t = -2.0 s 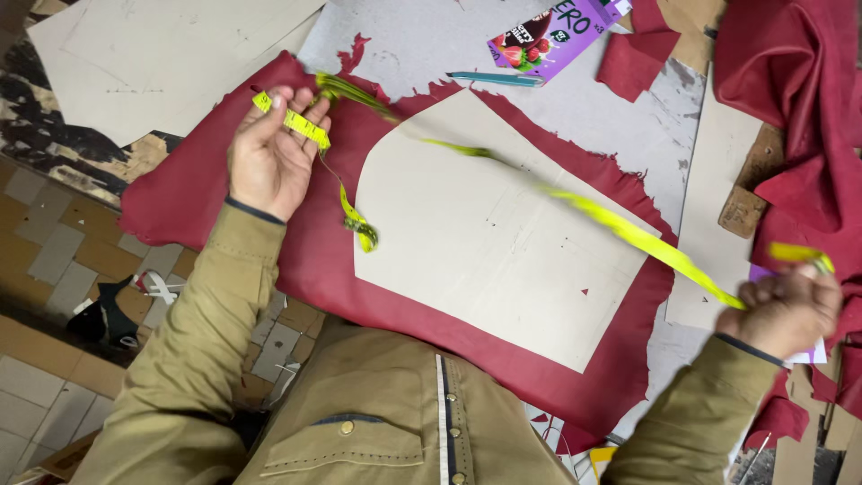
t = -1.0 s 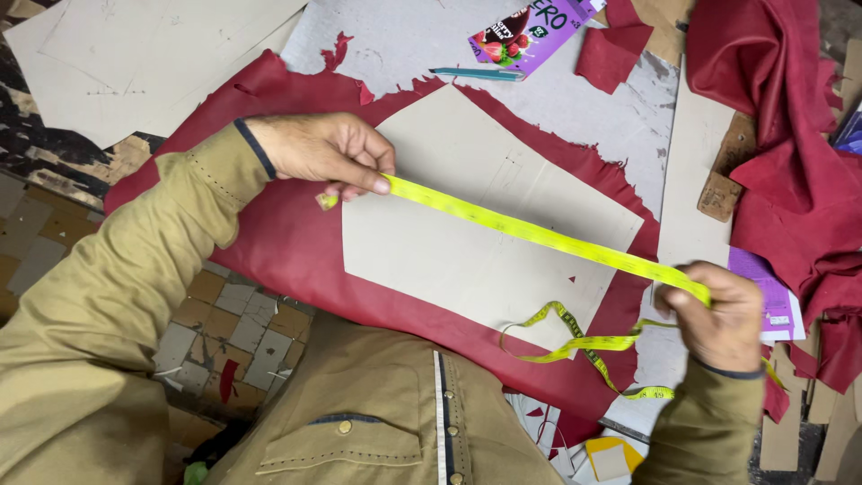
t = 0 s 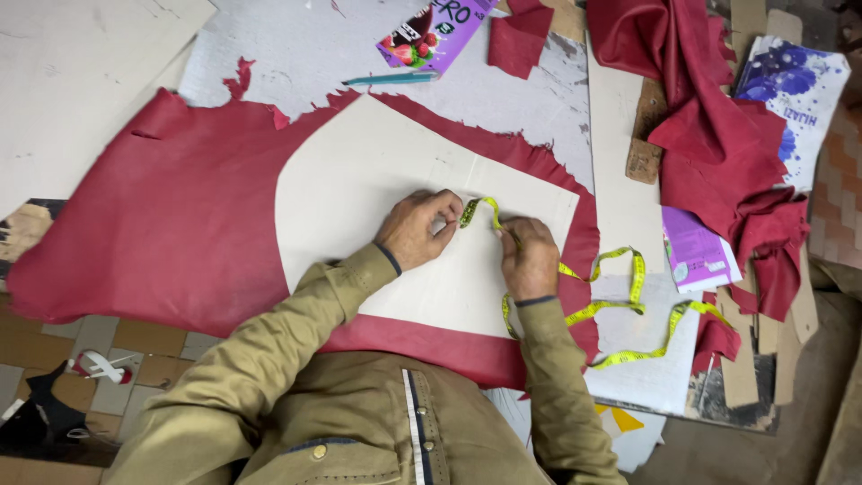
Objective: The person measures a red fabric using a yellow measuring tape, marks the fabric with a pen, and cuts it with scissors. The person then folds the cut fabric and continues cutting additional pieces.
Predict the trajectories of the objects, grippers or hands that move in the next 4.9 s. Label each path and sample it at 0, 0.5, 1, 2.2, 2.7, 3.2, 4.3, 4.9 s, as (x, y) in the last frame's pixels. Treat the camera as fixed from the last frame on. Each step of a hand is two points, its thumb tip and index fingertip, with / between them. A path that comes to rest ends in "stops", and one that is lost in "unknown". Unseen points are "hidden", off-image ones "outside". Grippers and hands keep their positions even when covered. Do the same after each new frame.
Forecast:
yellow measuring tape: (599, 304) (586, 292) (575, 283) (495, 243) (499, 243) (504, 243) (513, 246) (505, 243)
left hand: (450, 224)/(454, 214) (329, 221)/(333, 199) (307, 155)/(302, 143) (288, 166)/(262, 134) (284, 167)/(268, 147) (291, 165)/(277, 160) (295, 162)/(283, 160) (286, 161)/(269, 162)
right hand: (500, 233)/(505, 225) (427, 245)/(427, 244) (401, 210)/(406, 214) (560, 268)/(558, 266) (567, 263)/(572, 261) stops

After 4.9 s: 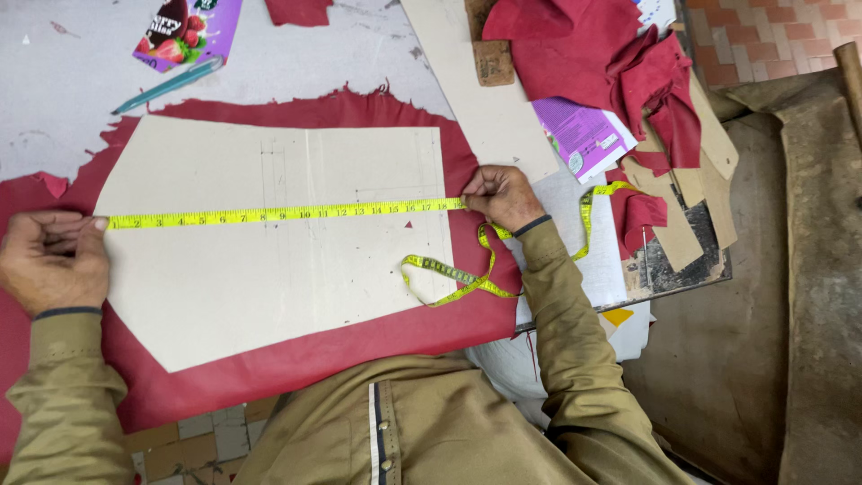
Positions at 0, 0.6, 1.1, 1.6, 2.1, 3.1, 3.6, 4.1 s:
right hand: (463, 200)/(467, 198) (401, 332)/(386, 312) (411, 303)/(423, 246) (395, 322)/(386, 314) (424, 356)/(421, 324) (424, 306)/(424, 269) (456, 223)/(458, 192) (415, 275)/(407, 227)

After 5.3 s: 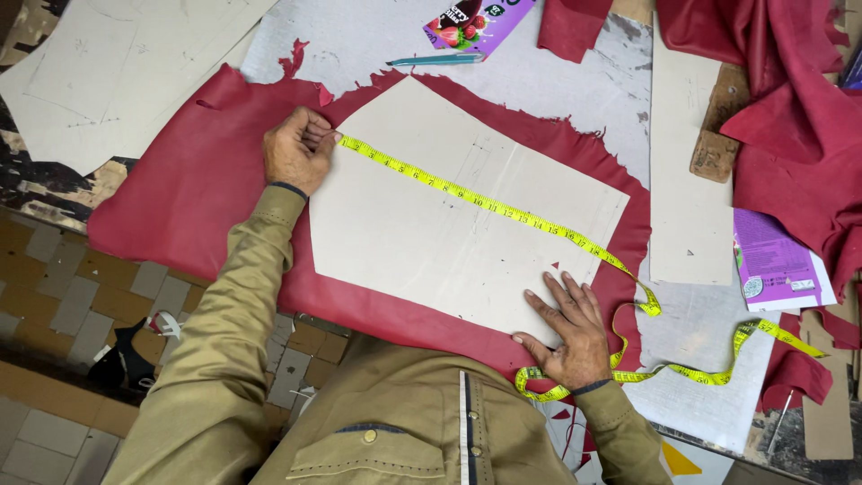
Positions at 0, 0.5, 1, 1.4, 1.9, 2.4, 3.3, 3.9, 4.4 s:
left hand: (340, 127)/(329, 122) (337, 128)/(326, 123) (338, 128)/(328, 122) (337, 130)/(326, 129) (333, 138)/(323, 137) (332, 140)/(324, 139) stops
right hand: (512, 341)/(529, 295) (512, 342)/(525, 297) (512, 342)/(524, 299) (515, 346)/(527, 302) (514, 351)/(526, 306) (514, 353)/(527, 307) (510, 378)/(548, 303) (470, 375)/(454, 361) (532, 351)/(548, 315)

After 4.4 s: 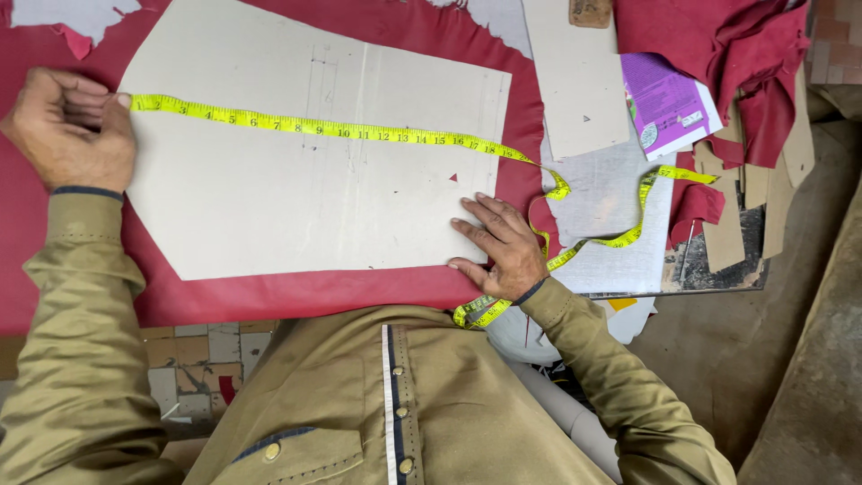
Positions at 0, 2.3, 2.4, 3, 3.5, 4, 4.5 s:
yellow measuring tape: (431, 137) hidden hidden outside stops
left hand: (118, 102)/(101, 101) (144, 75)/(102, 71) (144, 73)/(105, 62) (268, 125)/(214, 42) (284, 127)/(260, 48) (192, 146)/(152, 97) (180, 152)/(142, 102)

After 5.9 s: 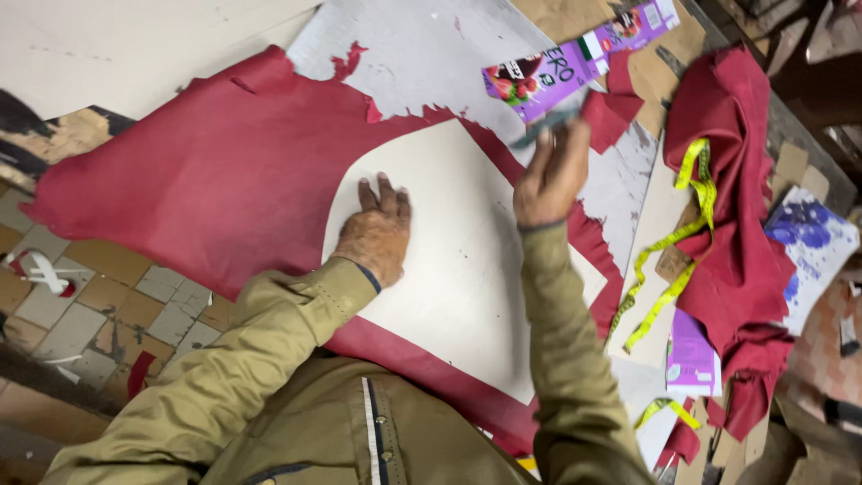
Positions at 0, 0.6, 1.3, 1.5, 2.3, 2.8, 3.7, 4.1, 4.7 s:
teal utility knife: (545, 127) (388, 145) hidden hidden hidden (473, 145) (503, 193) (517, 215) (585, 273)
left hand: (391, 264)/(404, 185) (401, 302)/(418, 191) (399, 305)/(418, 195) (399, 306)/(419, 196) (403, 306)/(418, 198) (405, 306)/(439, 198) (408, 308)/(443, 200) (408, 312)/(435, 203) (405, 310)/(431, 202)
right hand: (541, 124)/(546, 110) (407, 153)/(382, 138) (396, 148)/(384, 149) (409, 147)/(390, 146) (464, 129)/(451, 127) (478, 143)/(477, 127) (506, 194)/(501, 183) (532, 228)/(526, 219) (599, 282)/(597, 278)

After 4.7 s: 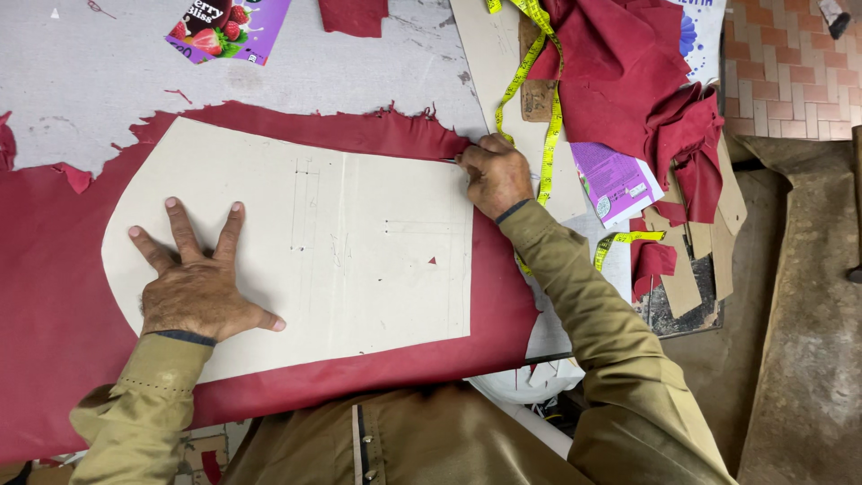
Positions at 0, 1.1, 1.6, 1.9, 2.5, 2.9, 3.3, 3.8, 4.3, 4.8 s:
teal utility knife: (462, 160) (384, 226) (340, 272) (169, 302) (126, 287) (127, 279) (139, 318) (147, 326) (160, 340) (177, 381)
left hand: (281, 329)/(235, 208) (278, 329)/(239, 203) (176, 185)/(236, 198) (145, 198)/(249, 192) (164, 203)/(262, 198) (180, 206)/(267, 198) (255, 202)/(247, 172) (252, 197)/(251, 167) (252, 193)/(262, 162) (240, 198)/(258, 161)
right hand: (470, 164)/(464, 162) (384, 223)/(384, 188) (340, 288)/(331, 259) (160, 310)/(171, 271) (115, 263)/(137, 231) (117, 253)/(143, 224) (126, 277)/(140, 251) (130, 312)/(131, 286) (159, 349)/(146, 321) (179, 387)/(167, 361)

